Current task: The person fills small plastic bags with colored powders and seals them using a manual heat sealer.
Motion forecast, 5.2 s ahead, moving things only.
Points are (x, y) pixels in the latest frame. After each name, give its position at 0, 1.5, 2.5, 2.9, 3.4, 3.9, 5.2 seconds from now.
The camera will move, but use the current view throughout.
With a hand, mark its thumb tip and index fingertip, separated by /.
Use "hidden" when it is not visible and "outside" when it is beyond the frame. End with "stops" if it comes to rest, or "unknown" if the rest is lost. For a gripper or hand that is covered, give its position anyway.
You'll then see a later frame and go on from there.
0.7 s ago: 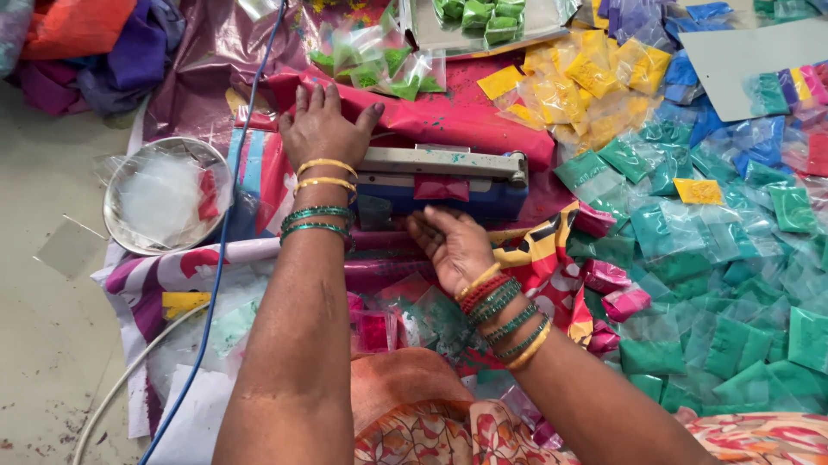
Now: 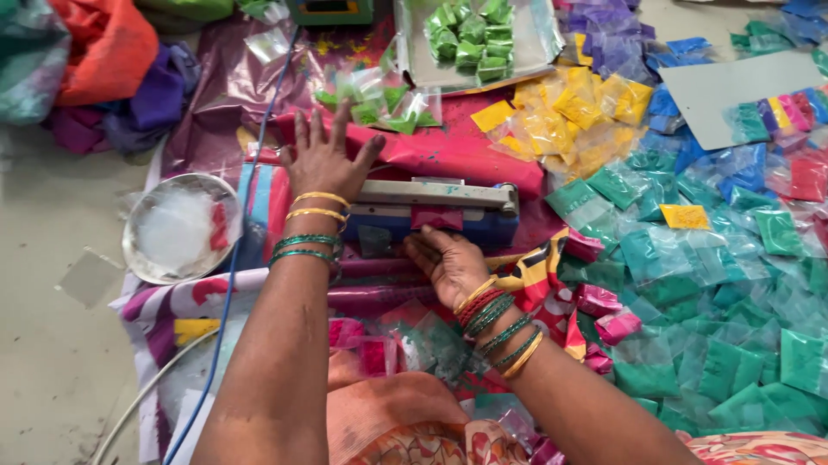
blue heat sealer with grey lever: (414, 204) (416, 186) stops
pink powder packet: (437, 217) (492, 323) (473, 320) (471, 317) (512, 328) (495, 333) (495, 333)
left hand: (381, 137)/(337, 99) (474, 342)/(475, 334) (472, 348)/(469, 333) (465, 337)/(463, 332) (471, 343)/(471, 322) (445, 340)/(455, 327) (348, 366)/(357, 338)
right hand: (427, 228)/(425, 231) (508, 356)/(501, 339) (499, 356)/(493, 339) (503, 338)/(493, 337) (555, 363)/(538, 345) outside (519, 340)/(517, 327)

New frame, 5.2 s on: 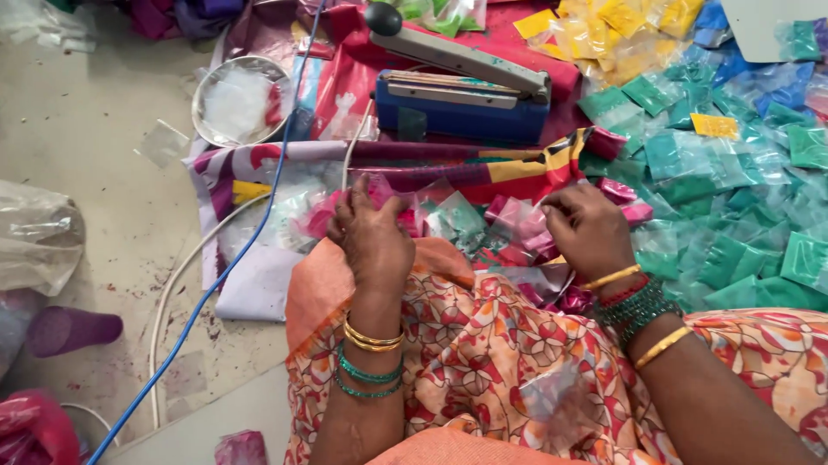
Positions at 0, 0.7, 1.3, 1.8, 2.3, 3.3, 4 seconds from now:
bunch of empty clear plastic bags: (237, 102) (237, 102) (256, 108) (238, 106) (322, 125) (556, 178) (543, 188)
left hand: (397, 231)/(406, 207) (402, 204)/(393, 172) (262, 123)/(250, 121) (227, 123)/(224, 121) unknown
right hand: (545, 212)/(544, 202) (545, 222)/(544, 212) (544, 216)/(538, 202) (539, 204)/(532, 192) (626, 143)/(618, 140) (607, 157)/(599, 153) (558, 199)/(551, 196)

